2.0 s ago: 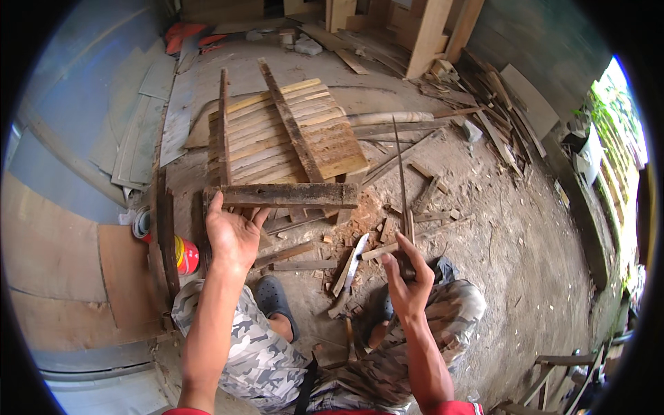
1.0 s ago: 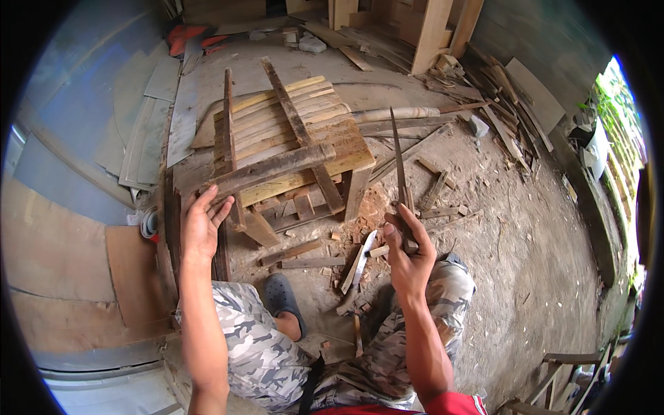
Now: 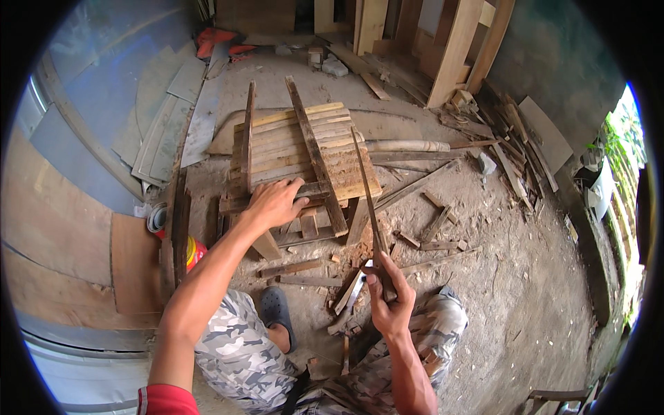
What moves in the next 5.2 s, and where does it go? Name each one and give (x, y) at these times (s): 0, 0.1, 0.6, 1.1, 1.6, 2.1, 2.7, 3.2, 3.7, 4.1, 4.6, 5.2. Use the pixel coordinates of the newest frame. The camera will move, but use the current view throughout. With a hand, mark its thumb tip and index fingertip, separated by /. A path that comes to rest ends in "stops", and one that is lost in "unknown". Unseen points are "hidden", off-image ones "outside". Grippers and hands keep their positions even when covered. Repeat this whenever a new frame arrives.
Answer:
short dark wooden plank: (274, 198) (274, 195) (267, 186) (271, 186) (269, 187) stops
hand saw with wooden handle: (373, 220) (373, 219) (354, 248) (338, 256) (336, 255) (332, 242) (327, 219) (322, 196) (324, 219) (336, 250) (323, 219) (323, 216)
left hand: (307, 203)/(296, 181) (306, 197)/(298, 177) (307, 173)/(292, 186) (304, 177)/(283, 188) (305, 174)/(284, 188) (301, 172)/(283, 189) (296, 169)/(291, 179) (293, 172)/(290, 180) (295, 173)/(290, 184) (307, 175)/(297, 191) (298, 177)/(293, 183) (301, 174)/(294, 183)
right hand: (370, 277)/(381, 254) (370, 279)/(381, 256) (358, 301)/(379, 268) (340, 315)/(359, 280) (339, 333)/(359, 294) (338, 305)/(355, 270) (331, 270)/(344, 242) (323, 236)/(338, 208) (333, 271)/(344, 234) (346, 312)/(358, 270) (334, 266)/(343, 229) (336, 264)/(346, 227)

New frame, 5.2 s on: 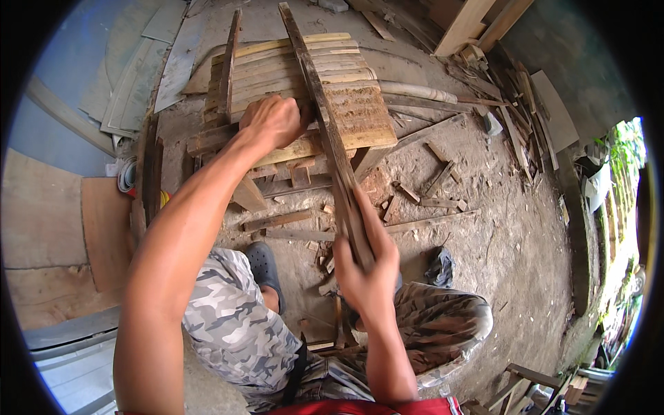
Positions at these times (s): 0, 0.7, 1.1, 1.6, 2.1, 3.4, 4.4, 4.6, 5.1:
hand saw with wooden handle: (337, 176) (346, 224) (331, 143) (342, 184) (357, 233) (336, 173) (353, 235) (342, 186) (357, 238)
left hand: (300, 112)/(291, 124) (308, 108)/(290, 133) (301, 100)/(285, 119) (302, 110)/(287, 125) (311, 106)/(294, 128) (290, 105)/(284, 104) (308, 106)/(296, 130) (304, 109)/(299, 118) (310, 103)/(296, 129)
right hand: (351, 242)/(368, 193) (353, 299)/(371, 251) (341, 208)/(355, 161) (356, 255)/(366, 205) (366, 317)/(383, 264) (344, 239)/(360, 189) (367, 322)/(382, 274) (354, 259)/(369, 207) (367, 324)/(383, 279)

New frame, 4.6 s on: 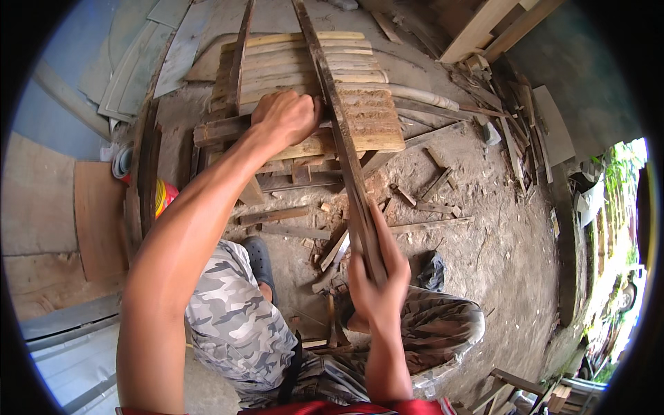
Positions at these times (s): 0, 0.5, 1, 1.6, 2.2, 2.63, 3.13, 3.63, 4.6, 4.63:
hand saw with wooden handle: (352, 187) (362, 237) (358, 243) (352, 223) (355, 212) (351, 148) (350, 145) (367, 222) (351, 224) (356, 237)
left hand: (313, 108)/(308, 117) (321, 103)/(305, 127) (314, 96)/(291, 124) (312, 96)/(291, 126) (314, 99)/(299, 126) (309, 97)/(302, 113) (302, 106)/(294, 112) (317, 101)/(304, 126) (310, 94)/(285, 118) (311, 94)/(285, 119)
right hand: (360, 258)/(377, 209) (369, 322)/(385, 278) (369, 330)/(383, 283) (353, 302)/(374, 251) (358, 290)/(374, 247) (355, 207)/(372, 162) (354, 209)/(371, 164) (373, 293)/(390, 244) (360, 289)/(373, 242) (364, 308)/(376, 262)

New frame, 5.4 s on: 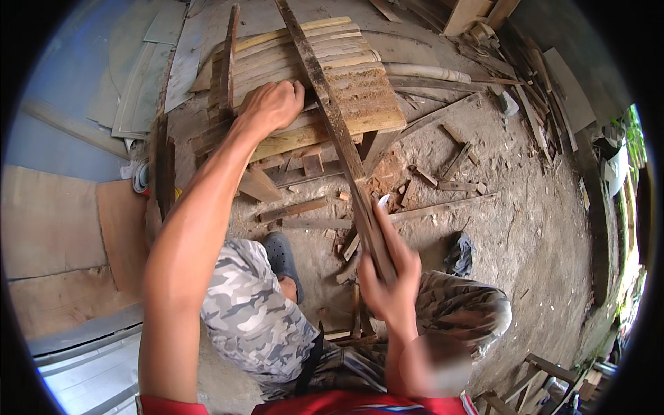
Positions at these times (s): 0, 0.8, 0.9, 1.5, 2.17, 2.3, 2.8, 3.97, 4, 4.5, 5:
short dark wooden plank: (252, 120) (256, 113) (254, 115) (257, 120) (259, 120) (266, 119) (262, 117) stops
hand saw with wooden handle: (353, 185) (340, 146) (341, 157) (343, 172) (354, 196) (361, 200) (355, 199) (346, 182) (354, 196) (333, 126) (342, 163)
left hand: (300, 85)/(282, 112) (301, 81)/(284, 99) (300, 87)/(284, 101) (303, 114)/(288, 110) (289, 117)/(288, 123) (294, 114)/(292, 122) (295, 114)/(285, 115) (297, 115)/(280, 106) (299, 114)/(282, 107) (283, 111)/(284, 117) (289, 109)/(286, 116)
right hand: (366, 251)/(378, 198) (358, 207)/(370, 156) (353, 221)/(366, 169) (348, 234)/(363, 185) (369, 275)/(384, 224) (374, 284)/(390, 235) (364, 268)/(380, 217) (360, 246)/(374, 195) (366, 263)/(381, 211) (347, 185)/(360, 137) (361, 228)/(374, 174)

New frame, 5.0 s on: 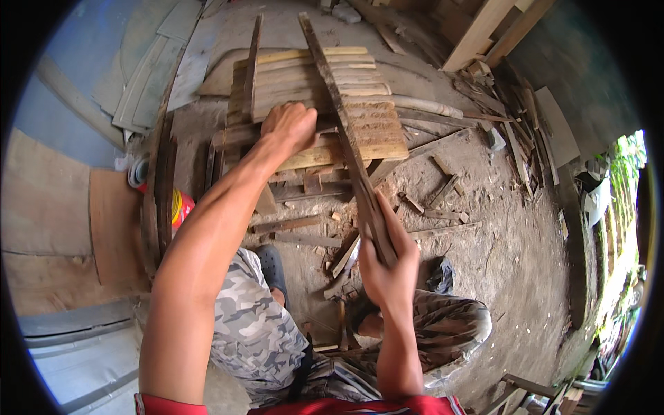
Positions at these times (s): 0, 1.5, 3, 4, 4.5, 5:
hand saw with wooden handle: (358, 185) (367, 230) (351, 173) (391, 276) (390, 276) (382, 251)
left hand: (301, 127)/(298, 134) (296, 127)/(297, 135) (297, 121)/(293, 124) (322, 128)/(325, 107) (322, 97)/(305, 99) (319, 102)/(297, 120)
right hand: (370, 242)/(384, 196) (374, 305)/(389, 256) (356, 231)/(373, 186) (384, 347)/(405, 315) (381, 342)/(402, 310) (382, 341)/(403, 303)

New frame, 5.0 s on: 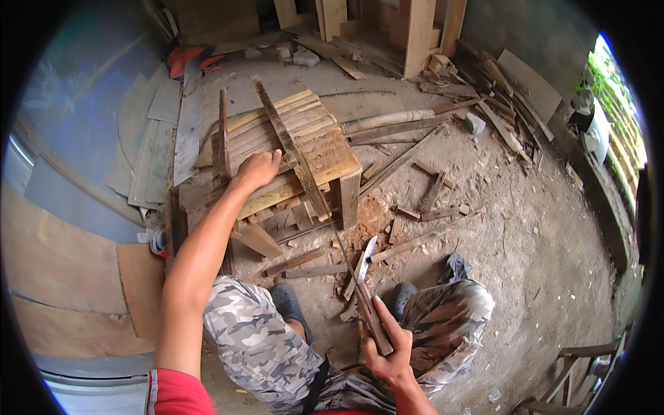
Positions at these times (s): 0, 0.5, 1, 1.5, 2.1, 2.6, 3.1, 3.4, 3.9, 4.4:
hand saw with wooden handle: (344, 254) (329, 246) (307, 192) (309, 195) (321, 218) (327, 234) (304, 197) (323, 232) (343, 269) (412, 238)
left hand: (280, 150)/(269, 170) (282, 150)/(273, 175) (276, 156)/(276, 173) (280, 153)/(277, 174) (279, 152)/(278, 172) (279, 150)/(274, 171) (269, 149)/(266, 168) (274, 151)/(271, 172) (262, 144)/(258, 165) (280, 119)/(283, 161)
right hand: (368, 338)/(377, 297) (358, 327)/(364, 286) (324, 239)/(327, 204) (324, 237)/(329, 200) (352, 272)/(352, 234) (351, 298)/(353, 258) (317, 236)/(321, 198) (347, 297)/(351, 251) (365, 335)/(370, 288) (426, 318)/(439, 283)

